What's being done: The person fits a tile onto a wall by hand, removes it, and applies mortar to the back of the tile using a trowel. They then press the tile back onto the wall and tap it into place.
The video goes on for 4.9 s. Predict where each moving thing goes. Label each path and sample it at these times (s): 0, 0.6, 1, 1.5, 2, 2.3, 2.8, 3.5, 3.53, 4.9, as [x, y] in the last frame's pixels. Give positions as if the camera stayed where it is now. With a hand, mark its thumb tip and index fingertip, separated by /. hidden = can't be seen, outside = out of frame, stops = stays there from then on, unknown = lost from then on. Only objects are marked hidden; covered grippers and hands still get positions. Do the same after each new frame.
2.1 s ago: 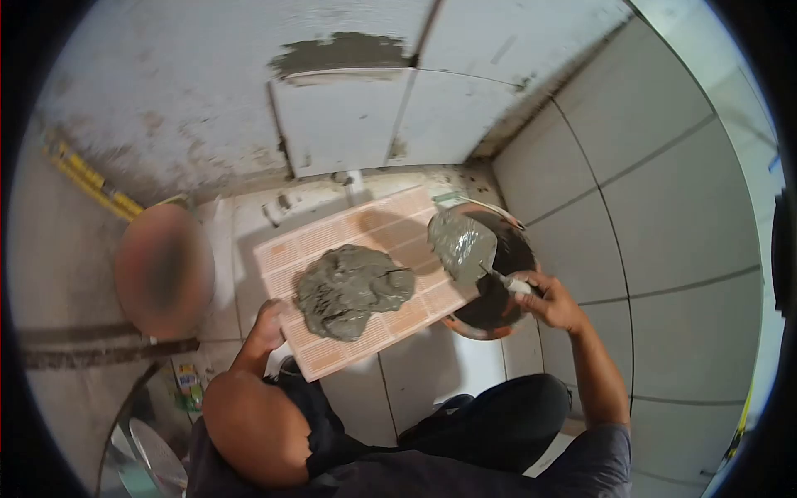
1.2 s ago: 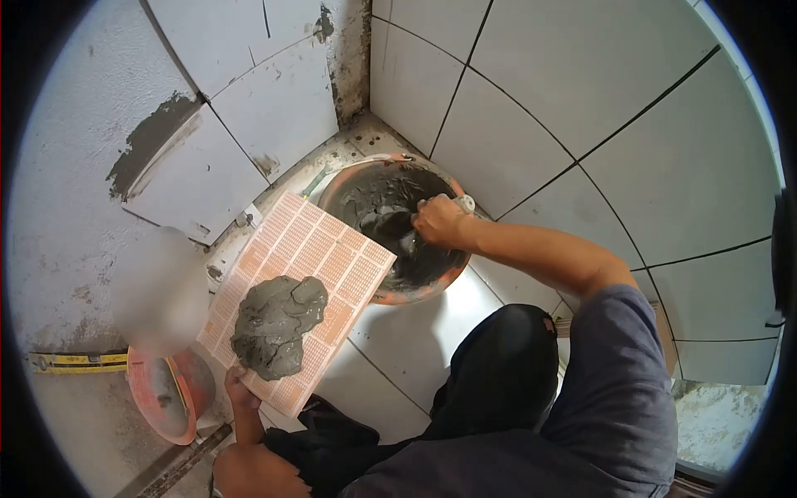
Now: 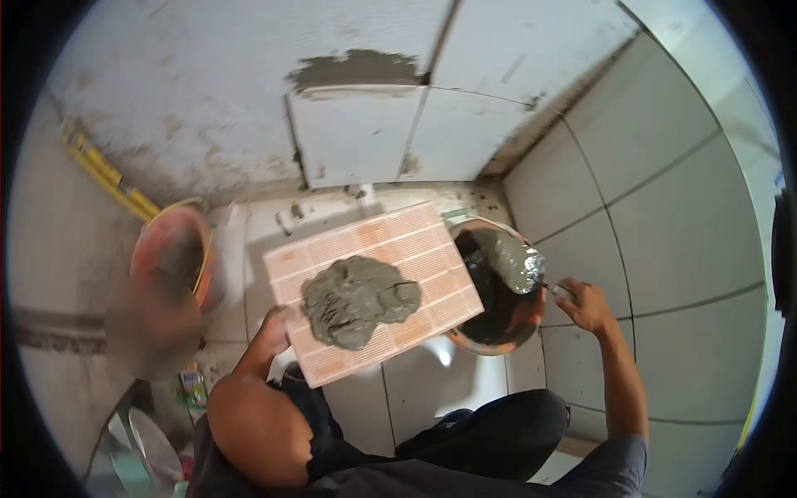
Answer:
large ceramic tile: [374, 293] [365, 296] [362, 294] [362, 294] [366, 295] [363, 296] [367, 293] [367, 298] [366, 299] [188, 333]
trowel with pale handle: [536, 279] [404, 267] [419, 289] [432, 257] [444, 268] [409, 283] [418, 280] [500, 321] [498, 320] [496, 312]
left hand: [292, 314]/[307, 304] [298, 314]/[310, 313] [300, 314]/[308, 314] [300, 313]/[308, 313] [300, 314]/[308, 315] [299, 315]/[308, 314] [300, 319]/[312, 313] [297, 323]/[313, 311] [297, 325]/[313, 311] [366, 463]/[368, 415]
right hand: [558, 301]/[562, 286] [447, 296]/[433, 278] [471, 313]/[457, 294] [451, 299]/[443, 275] [461, 310]/[458, 286] [413, 300]/[402, 278] [451, 316]/[443, 293] [508, 333]/[512, 322] [506, 331]/[511, 318] [508, 454]/[519, 476]

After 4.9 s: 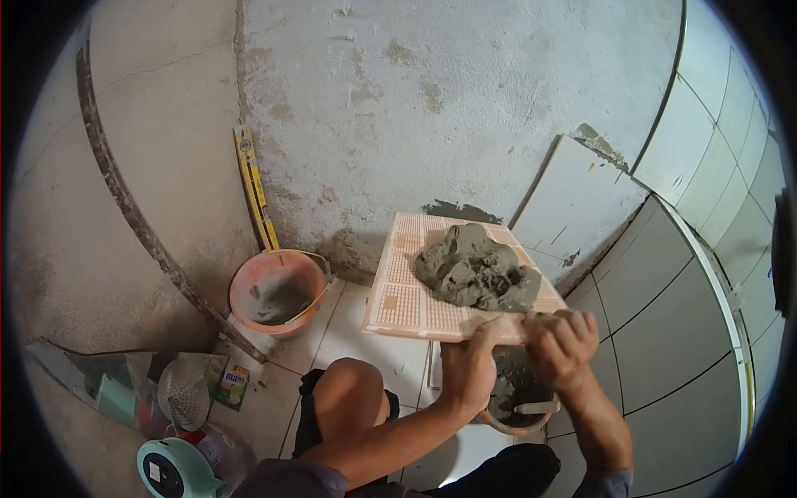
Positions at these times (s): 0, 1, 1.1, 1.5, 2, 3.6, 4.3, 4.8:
large ceramic tile: [461, 274] [471, 153] [477, 150] [482, 154] [483, 153] hidden [488, 162] [489, 161]
left hand: [496, 320]/[496, 313] [453, 188]/[444, 199] [456, 189]/[449, 204] [471, 191]/[456, 215] [476, 195]/[453, 222] unknown
right hand: [533, 330]/[537, 320] [535, 138]/[546, 125] [533, 130]/[542, 117] [525, 125]/[534, 111] [519, 124]/[527, 110] unknown

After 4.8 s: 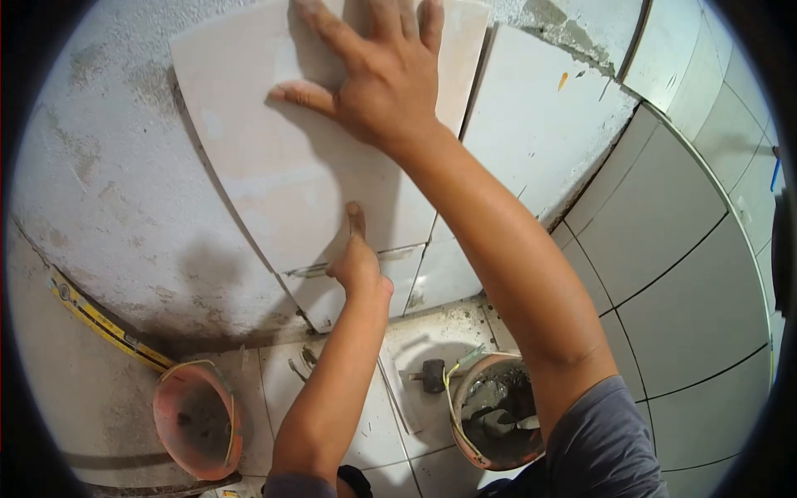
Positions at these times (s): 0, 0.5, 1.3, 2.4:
left hand: [353, 202]/[347, 235] [353, 204]/[350, 234] [357, 203]/[342, 250] [352, 202]/[328, 258]
right hand: [273, 93]/outside [276, 98]/outside [281, 97]/outside [288, 100]/[308, 6]

